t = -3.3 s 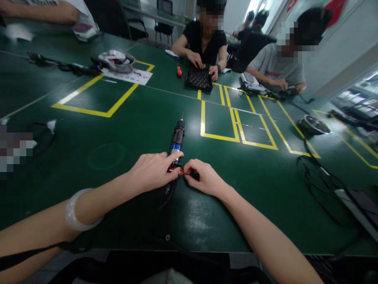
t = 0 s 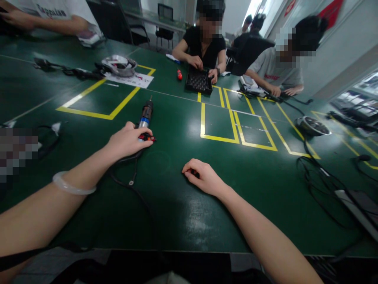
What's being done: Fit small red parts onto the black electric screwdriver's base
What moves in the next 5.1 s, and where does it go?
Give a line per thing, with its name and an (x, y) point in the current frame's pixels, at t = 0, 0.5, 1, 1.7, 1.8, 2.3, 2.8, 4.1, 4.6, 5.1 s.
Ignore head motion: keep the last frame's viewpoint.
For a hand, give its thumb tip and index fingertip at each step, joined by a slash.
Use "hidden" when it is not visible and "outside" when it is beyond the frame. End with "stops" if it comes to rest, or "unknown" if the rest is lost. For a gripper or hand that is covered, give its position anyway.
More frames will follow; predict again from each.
black and blue electric screwdriver: (144, 124) (178, 147) (178, 148) (177, 149) (177, 150) (177, 149) (177, 149) (107, 111) (115, 115) (125, 119)
small red part: (152, 140) (182, 168) (190, 161) (188, 168) (185, 170) (182, 172) (180, 172) (109, 128) (122, 135) (136, 142)
left hand: (153, 142)/(150, 134) (183, 171)/(182, 160) (179, 165)/(183, 160) (178, 164)/(182, 159) (178, 164)/(182, 160) (179, 164)/(182, 159) (179, 164)/(182, 159) (105, 119)/(108, 111) unknown
right hand: (187, 174)/(184, 176) (187, 173)/(183, 170) (191, 166)/(185, 161) (189, 172)/(185, 171) (188, 173)/(185, 172) (184, 176)/(183, 175) (184, 175)/(181, 177) (186, 175)/(184, 176) stops

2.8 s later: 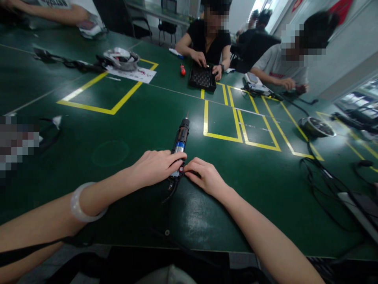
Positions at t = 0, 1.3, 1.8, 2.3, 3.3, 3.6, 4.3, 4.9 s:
black and blue electric screwdriver: (180, 147) (109, 106) (117, 110) (127, 114) (180, 148) (177, 148) stops
small red part: (182, 170) (110, 123) (124, 130) (138, 138) (188, 174) (188, 172) (180, 171) (179, 172)
left hand: (182, 162)/(184, 157) (107, 113)/(109, 105) unknown

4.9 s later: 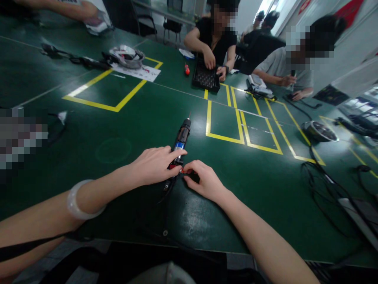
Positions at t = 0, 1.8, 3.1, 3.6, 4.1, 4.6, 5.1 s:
small red part: (181, 171) hidden (189, 172) (186, 165) (182, 166) (180, 165) (177, 161)
right hand: (187, 178)/(184, 175) (189, 173)/(186, 174) (189, 176)/(187, 170) (189, 168)/(189, 170) (184, 169)/(182, 169) (183, 168)/(182, 171) (185, 170)/(183, 166)

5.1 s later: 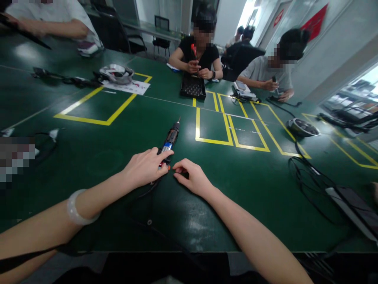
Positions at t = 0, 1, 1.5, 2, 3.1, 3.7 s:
black and blue electric screwdriver: (167, 148) (100, 114) (100, 114) (119, 123) (167, 150) (167, 150)
small red part: (168, 167) (102, 129) (103, 131) (130, 141) (183, 172) (171, 171)
left hand: (166, 163)/(171, 152) (99, 124)/(103, 117) (100, 124)/(104, 118) (126, 138)/(126, 133) (167, 166)/(176, 155) (168, 167)/(176, 156)
right hand: (176, 175)/(174, 171) (179, 173)/(176, 171) (180, 173)/(176, 173) (179, 173)/(176, 174) (189, 174)/(185, 172) (174, 175)/(173, 176)

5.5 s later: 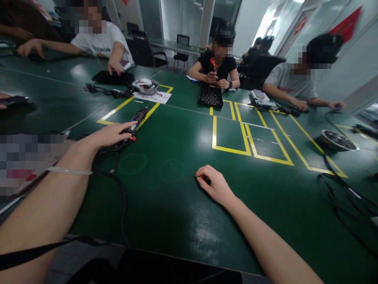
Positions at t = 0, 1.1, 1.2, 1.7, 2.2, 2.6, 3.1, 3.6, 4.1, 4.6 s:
black and blue electric screwdriver: (135, 125) (133, 125) (133, 125) (133, 125) (132, 124) (154, 137) (196, 160) stops
small red part: (133, 139) (141, 139) (156, 143) (199, 174) (197, 178) (198, 179) (201, 183) (202, 182) (197, 182) (197, 182)
left hand: (131, 134)/(134, 122) (142, 142)/(143, 138) (158, 147)/(158, 144) (199, 179)/(200, 175) (136, 129)/(134, 123) (158, 145)/(159, 143) (198, 172)/(199, 166) (196, 170)/(200, 165) (197, 172)/(200, 165) (193, 179)/(198, 166)
right hand: (199, 179)/(196, 179) (199, 179)/(196, 179) (201, 177)/(198, 176) (199, 180)/(203, 176) (198, 182)/(200, 178) (198, 184)/(198, 179) (202, 187)/(203, 184) (202, 186)/(204, 184) (200, 187)/(202, 185) (204, 183)/(205, 183)

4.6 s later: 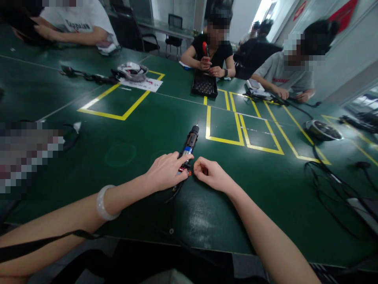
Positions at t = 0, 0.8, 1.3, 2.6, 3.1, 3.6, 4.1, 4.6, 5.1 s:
black and blue electric screwdriver: (188, 150) (147, 121) (120, 109) (120, 110) (119, 108) (147, 125) (188, 150) stops
small red part: (189, 173) (145, 137) (118, 123) (191, 170) (192, 172) (194, 170) (197, 171) (193, 172) (191, 170)
left hand: (185, 170)/(191, 157) (143, 132)/(147, 123) (120, 115)/(117, 109) (192, 176)/(188, 173) (125, 109)/(118, 101) unknown
right hand: (196, 174)/(197, 173) (199, 165)/(198, 165) (198, 166)/(198, 167) (192, 172)/(195, 170) (193, 172)/(196, 170) (194, 170)/(197, 168) (196, 170)/(199, 169) (192, 172)/(196, 171) (192, 170)/(195, 170)

